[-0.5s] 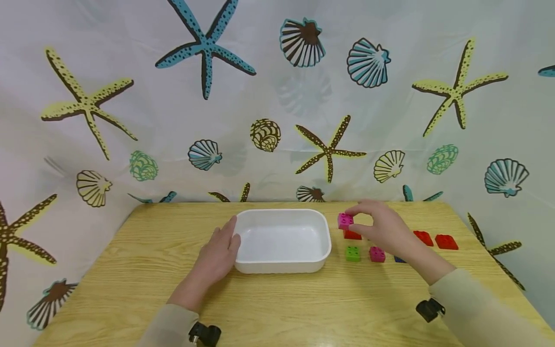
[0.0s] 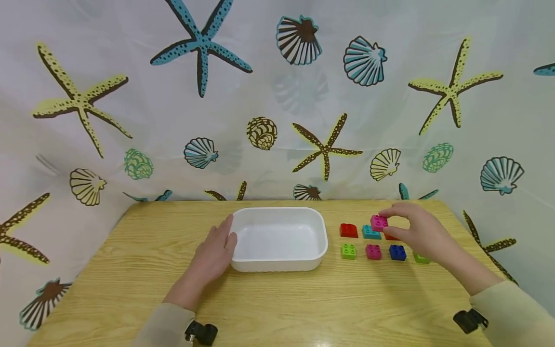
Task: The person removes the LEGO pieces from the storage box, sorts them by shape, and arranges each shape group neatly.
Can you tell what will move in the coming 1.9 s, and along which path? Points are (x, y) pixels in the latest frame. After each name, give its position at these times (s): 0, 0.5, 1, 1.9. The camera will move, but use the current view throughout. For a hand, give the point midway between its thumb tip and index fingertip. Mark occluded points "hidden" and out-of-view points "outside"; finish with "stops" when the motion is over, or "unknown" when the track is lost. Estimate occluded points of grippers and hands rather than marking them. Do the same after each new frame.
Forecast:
pink square LEGO brick: (379, 223) (399, 225) (423, 231) (450, 253)
right hand: (355, 218) (375, 220) (395, 226) (419, 243)

